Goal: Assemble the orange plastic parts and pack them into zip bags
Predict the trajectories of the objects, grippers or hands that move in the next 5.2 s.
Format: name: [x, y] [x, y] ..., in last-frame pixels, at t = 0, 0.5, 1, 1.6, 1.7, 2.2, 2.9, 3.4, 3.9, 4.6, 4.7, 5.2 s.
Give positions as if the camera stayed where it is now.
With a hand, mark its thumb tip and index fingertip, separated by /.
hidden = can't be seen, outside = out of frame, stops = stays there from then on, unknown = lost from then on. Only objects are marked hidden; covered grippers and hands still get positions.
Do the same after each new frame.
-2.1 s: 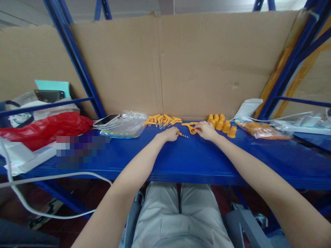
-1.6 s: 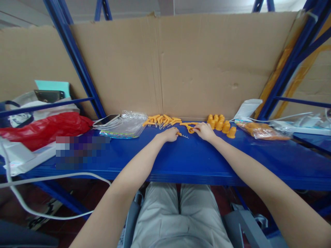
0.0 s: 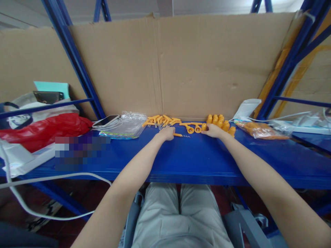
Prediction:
orange corkscrew T-handle: [176, 134] [176, 128] [177, 128] [176, 128] [177, 129] [179, 127] stops
orange bell-shaped sleeve: [204, 127] [202, 124] [196, 125] [196, 125] [195, 126] stops
left hand: [171, 135]/[174, 133] [172, 130]/[174, 128] [173, 130]/[175, 128] [172, 131]/[173, 129] [174, 131]/[175, 129] [177, 129]/[179, 125] stops
right hand: [201, 131]/[203, 131] [202, 126]/[199, 122] [195, 128]/[192, 125] [196, 128]/[191, 124] [195, 129]/[190, 124] [194, 130]/[189, 126] [195, 128]/[195, 122] [193, 130]/[195, 125] stops

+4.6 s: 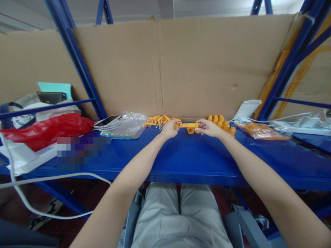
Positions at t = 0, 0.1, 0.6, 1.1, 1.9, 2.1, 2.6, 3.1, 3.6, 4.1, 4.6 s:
orange corkscrew T-handle: [178, 126] [179, 126] [178, 126] [179, 127] [179, 126] [179, 126] [179, 126] [179, 125] [179, 126] [180, 124] [179, 119]
left hand: [177, 130]/[178, 125] [177, 129]/[178, 125] [177, 130]/[178, 125] [177, 130]/[178, 125] [178, 129]/[179, 125] [178, 129]/[180, 124] [178, 129]/[180, 124] [178, 128]/[180, 124] [178, 128]/[181, 124] [178, 127]/[181, 123] [175, 126]/[177, 117]
right hand: [194, 130]/[194, 125] [193, 130]/[195, 127] [192, 130]/[195, 127] [191, 129]/[197, 128] [190, 126]/[194, 127] [191, 123]/[196, 130] [192, 120]/[199, 131] [191, 122]/[195, 129] [190, 128]/[196, 129] [190, 127]/[195, 128] [192, 125]/[194, 119]

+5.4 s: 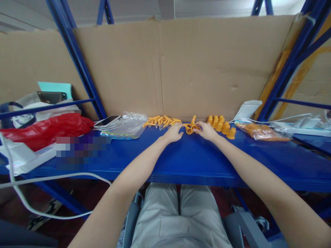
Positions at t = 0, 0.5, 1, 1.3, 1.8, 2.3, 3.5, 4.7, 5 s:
orange bell-shaped sleeve: [194, 127] [194, 127] [197, 128] [197, 128] [197, 128] [197, 127] [202, 130] stops
orange bell-shaped sleeve: [232, 134] [232, 134] [232, 134] [232, 134] [232, 134] [232, 134] hidden [213, 131] hidden
left hand: [182, 133]/[185, 127] [184, 138]/[188, 130] [186, 138]/[187, 131] [187, 137]/[187, 130] [187, 137]/[186, 132] [187, 139]/[188, 131] [166, 133]/[170, 129] [173, 132]/[175, 135] [175, 133]/[175, 134]

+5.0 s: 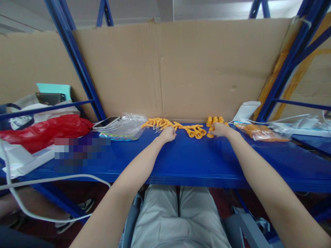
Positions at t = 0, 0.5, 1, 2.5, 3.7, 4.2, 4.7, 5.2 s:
orange corkscrew T-handle: [175, 127] [175, 128] [173, 125] [176, 132] [166, 141] stops
left hand: [174, 134]/[174, 135] [171, 132]/[172, 132] [172, 127]/[171, 129] [177, 117]/[181, 128] [168, 119]/[172, 126] [167, 123]/[171, 129] [174, 127]/[176, 129] [185, 126]/[186, 133]

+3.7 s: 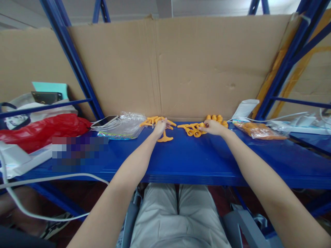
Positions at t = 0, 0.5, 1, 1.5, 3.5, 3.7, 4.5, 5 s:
orange corkscrew T-handle: [165, 138] [165, 138] [165, 138] [165, 138] [165, 138] [165, 138] [174, 137] [175, 136]
left hand: [166, 118]/[170, 125] [166, 122]/[170, 127] [172, 126]/[175, 128] [183, 124]/[185, 132] unknown
right hand: [198, 128]/[204, 129] [199, 127]/[203, 128] [198, 127]/[203, 129] [197, 128]/[204, 130] [196, 122]/[194, 123] [198, 119]/[197, 122] [197, 123]/[199, 126] [197, 126]/[201, 128]

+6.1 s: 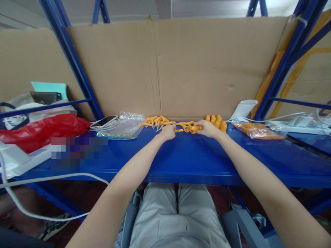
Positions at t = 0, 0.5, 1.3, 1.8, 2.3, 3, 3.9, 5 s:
orange bell-shaped sleeve: [198, 127] [197, 127] [194, 129] [194, 128] [193, 128] [193, 127] stops
left hand: [172, 133]/[176, 131] [171, 133]/[175, 132] [179, 136]/[180, 131] [179, 131]/[179, 128] [177, 129]/[178, 126] [177, 130]/[178, 127] [176, 127]/[177, 124] [176, 128]/[177, 124]
right hand: [195, 131]/[192, 127] [195, 130]/[190, 127] [192, 131]/[186, 127] [192, 131]/[186, 126] [191, 131]/[185, 127] [191, 130]/[185, 125] [190, 125]/[190, 128] [190, 130]/[191, 126]

